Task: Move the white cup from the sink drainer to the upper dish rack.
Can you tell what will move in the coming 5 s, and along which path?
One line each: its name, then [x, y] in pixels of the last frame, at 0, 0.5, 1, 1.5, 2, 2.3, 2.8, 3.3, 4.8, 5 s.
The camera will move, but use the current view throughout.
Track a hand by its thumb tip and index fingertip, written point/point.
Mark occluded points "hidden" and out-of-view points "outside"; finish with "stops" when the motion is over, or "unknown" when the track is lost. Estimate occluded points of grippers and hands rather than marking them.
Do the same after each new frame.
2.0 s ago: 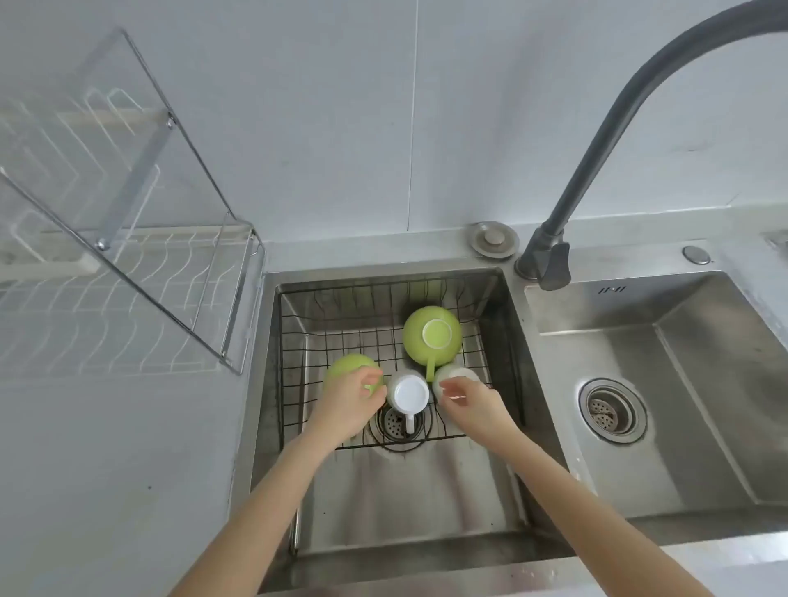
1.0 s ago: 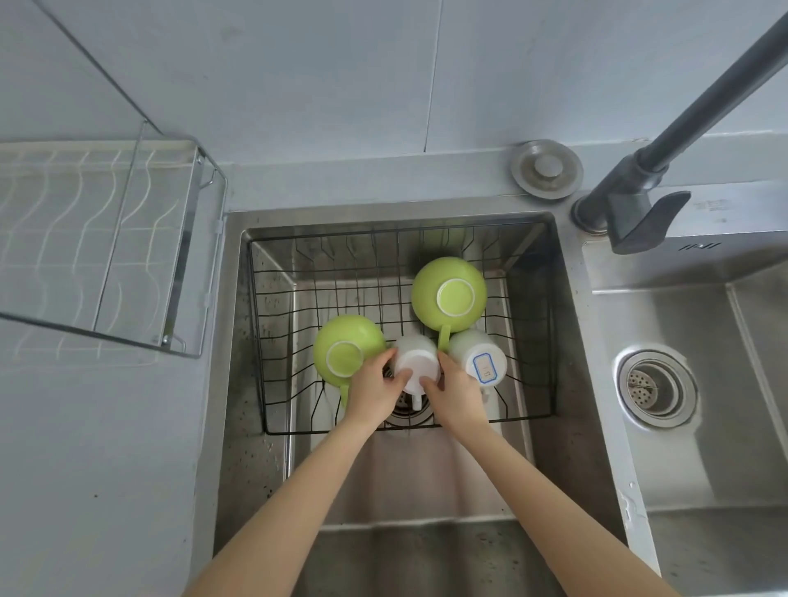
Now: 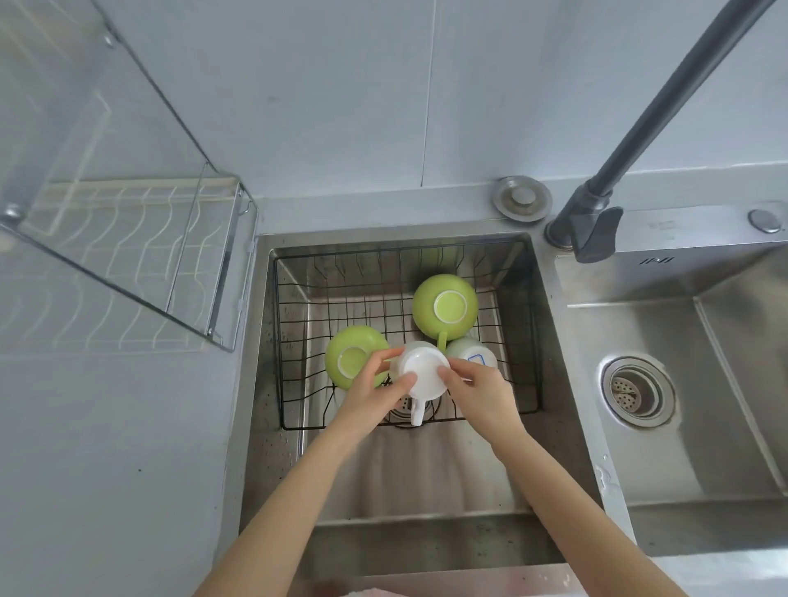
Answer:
plain white cup: [422, 370] [432, 431] [335, 472] [143, 504] [32, 434] [48, 355] [95, 265] [135, 239] [142, 242] [142, 242]
left hand: [414, 374]/[410, 351] [420, 426]/[418, 398] [309, 478]/[311, 437] [86, 539]/[108, 469] outside [11, 374]/[29, 319] [71, 267]/[99, 248] [102, 247]/[122, 227] [37, 390]/[40, 329] [82, 427]/[84, 356]
right hand: [444, 366]/[434, 369] [449, 426]/[446, 404] [350, 466]/[355, 432] [152, 483]/[173, 467] [37, 424]/[48, 396] [23, 365]/[59, 320] [85, 260]/[82, 276] [117, 231]/[159, 235] [118, 406]/[164, 347] [177, 435]/[217, 371]

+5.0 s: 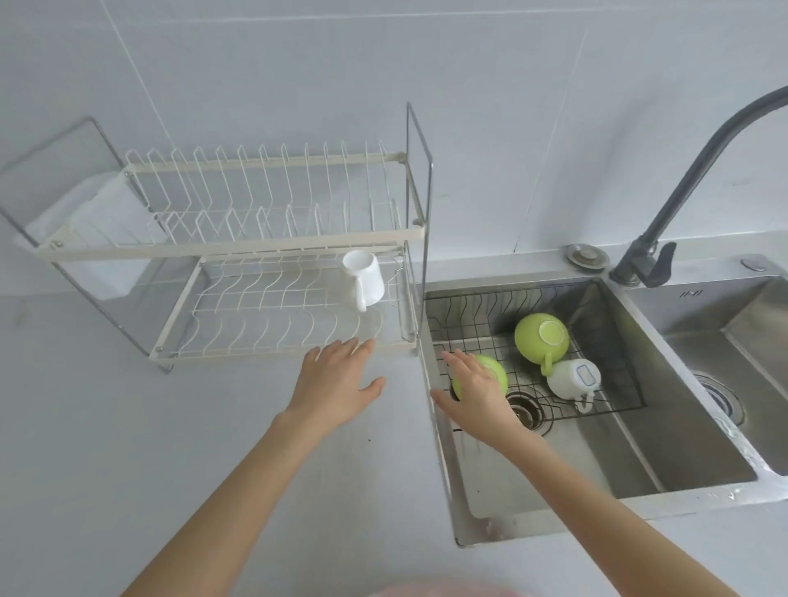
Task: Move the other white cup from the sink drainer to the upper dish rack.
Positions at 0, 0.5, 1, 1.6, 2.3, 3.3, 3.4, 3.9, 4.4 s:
white cup with blue label: [574, 379] [574, 379] [574, 379] [569, 374] [569, 382] [593, 371] [593, 371] [568, 371] [485, 389]
left hand: [383, 371]/[370, 331] [491, 375]/[471, 335] [521, 373]/[499, 345] [560, 374]/[534, 364] [575, 371]/[570, 374] [599, 361]/[583, 357] [598, 363]/[587, 358] [564, 357]/[554, 359] [474, 375]/[467, 380]
right hand: [431, 386]/[443, 347] [519, 384]/[522, 347] [544, 372]/[543, 343] [579, 367]/[575, 352] [580, 368]/[574, 357] [604, 352]/[599, 345] [605, 353]/[597, 345] [598, 360]/[581, 350] [508, 404]/[496, 363]

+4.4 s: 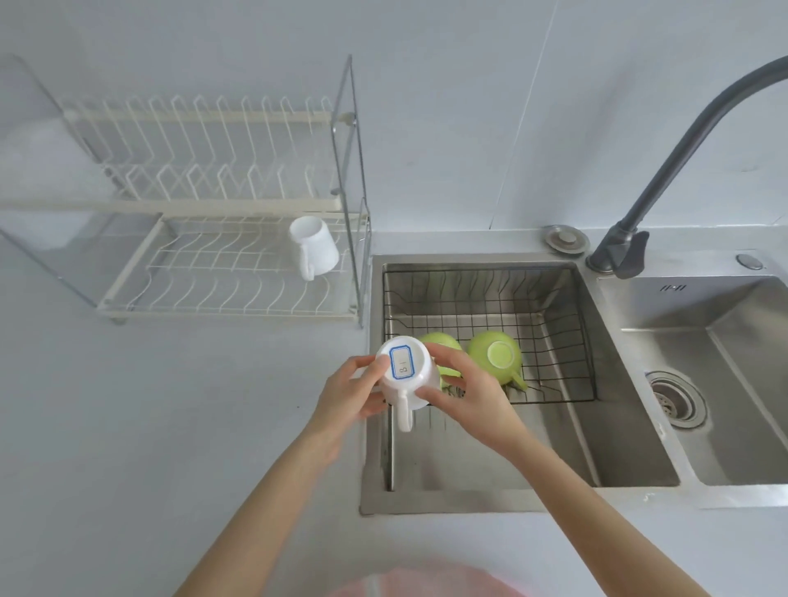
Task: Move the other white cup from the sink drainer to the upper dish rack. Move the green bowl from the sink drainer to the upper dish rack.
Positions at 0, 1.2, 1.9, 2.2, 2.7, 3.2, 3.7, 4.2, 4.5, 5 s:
white cup with blue label: [406, 370] [236, 267] [249, 246] [253, 249] stops
left hand: [386, 356]/[387, 359] [211, 269]/[214, 249] [230, 249]/[239, 241] [235, 251]/[243, 244] [232, 257]/[232, 248] [218, 296]/[216, 265] [297, 337]/[294, 294] [430, 352]/[423, 307] [476, 357]/[465, 316] [509, 358]/[489, 332]
right hand: [418, 388]/[417, 345] [235, 278]/[248, 250] [247, 249]/[260, 228] [246, 248]/[260, 229] [247, 257]/[265, 231] [258, 294]/[269, 257] [336, 344]/[353, 298] [453, 360]/[465, 315] [499, 361]/[505, 321] [523, 355]/[523, 325]

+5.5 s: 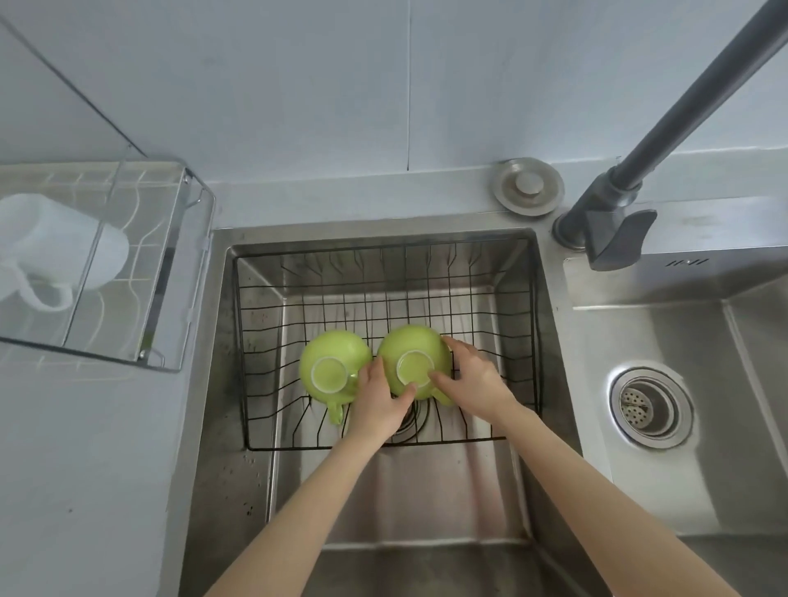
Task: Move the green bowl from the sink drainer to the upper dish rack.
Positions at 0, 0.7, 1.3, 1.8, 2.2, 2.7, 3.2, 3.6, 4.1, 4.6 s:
green bowl with handle: [414, 361] [420, 362] [424, 370] [365, 419] [208, 501] outside outside outside hidden outside
left hand: [414, 380]/[385, 352] [415, 376]/[387, 342] [411, 380]/[390, 338] [336, 431]/[320, 363] [152, 517]/[146, 438] outside outside outside unknown
right hand: [428, 370]/[442, 334] [427, 371]/[450, 342] [434, 375]/[462, 349] [375, 440]/[414, 386] [198, 531]/[265, 444] outside/[63, 476] outside outside unknown

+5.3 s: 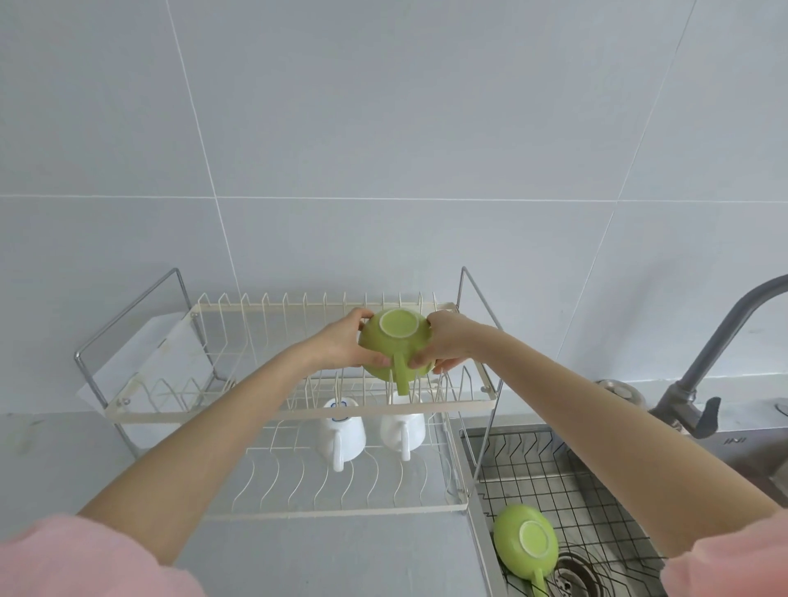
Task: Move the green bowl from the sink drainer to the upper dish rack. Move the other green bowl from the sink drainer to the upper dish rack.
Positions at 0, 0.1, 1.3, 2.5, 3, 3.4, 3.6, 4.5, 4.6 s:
green bowl with handle: [396, 343] [396, 347] [389, 359] stops
left hand: [390, 362]/[378, 316] [389, 365]/[377, 318] [390, 326]/[378, 286] [599, 380]/[575, 328] [571, 440]/[542, 396] [552, 506]/[513, 467] [547, 524]/[508, 489] [529, 527]/[495, 511] [531, 527]/[498, 511]
right hand: [409, 366]/[419, 343] [410, 372]/[420, 349] [421, 328]/[423, 268] [618, 399]/[602, 339] [593, 459]/[580, 409] [569, 510]/[557, 466] [561, 527]/[552, 488] [540, 533]/[540, 514] [542, 532]/[542, 513]

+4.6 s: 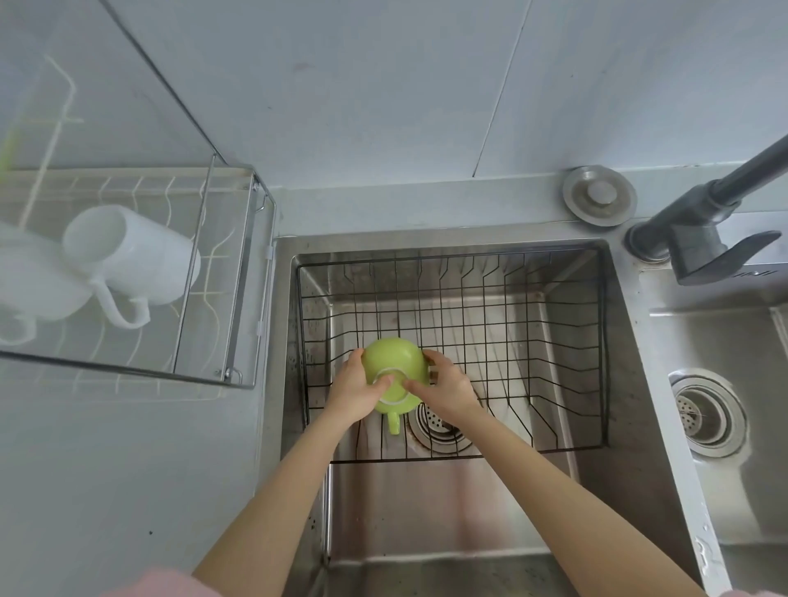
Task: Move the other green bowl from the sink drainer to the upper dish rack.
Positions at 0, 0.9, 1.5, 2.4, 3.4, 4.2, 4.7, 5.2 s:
green bowl with handle: [395, 374] [395, 409] [327, 521] outside hidden outside outside outside
left hand: [392, 373]/[366, 347] [382, 406]/[364, 360] [286, 573]/[267, 454] unknown
right hand: [403, 380]/[423, 349] [413, 414]/[432, 375] [350, 540]/[373, 476] outside unknown

